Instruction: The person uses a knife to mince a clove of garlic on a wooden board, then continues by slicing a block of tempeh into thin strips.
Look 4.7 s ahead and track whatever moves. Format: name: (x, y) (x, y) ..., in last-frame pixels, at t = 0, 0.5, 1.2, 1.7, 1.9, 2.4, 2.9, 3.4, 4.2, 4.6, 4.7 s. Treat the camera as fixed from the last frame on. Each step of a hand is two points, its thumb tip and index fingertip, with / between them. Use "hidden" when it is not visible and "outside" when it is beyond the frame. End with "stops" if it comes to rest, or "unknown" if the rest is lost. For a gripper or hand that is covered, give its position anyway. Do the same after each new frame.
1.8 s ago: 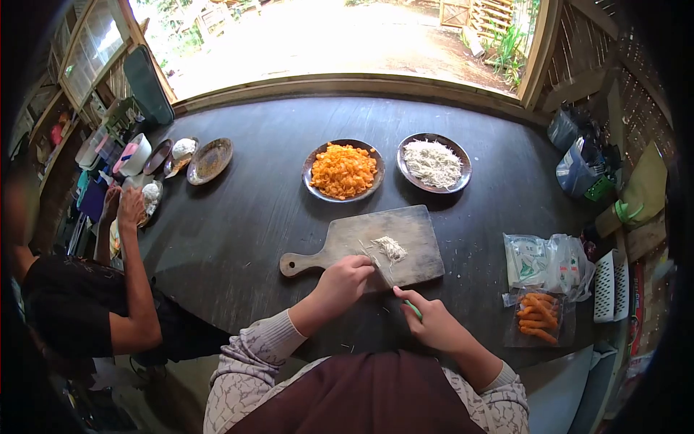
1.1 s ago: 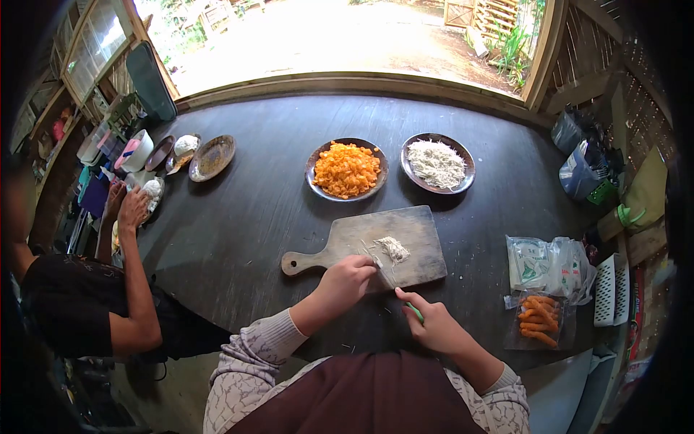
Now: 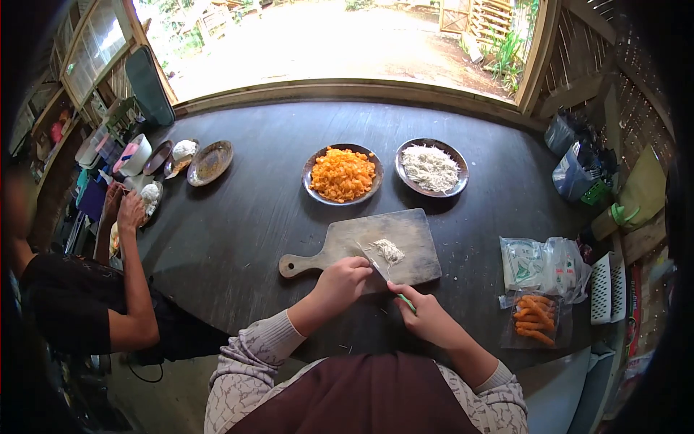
right hand: (398, 301)/(391, 283) (399, 306)/(390, 287) (397, 300)/(390, 283) (395, 298)/(388, 281) (396, 301)/(389, 286) (394, 297)/(388, 279) (391, 291)/(385, 274) (389, 292)/(384, 275) (388, 291)/(381, 272) (395, 302)/(387, 285) (395, 302)/(386, 285)

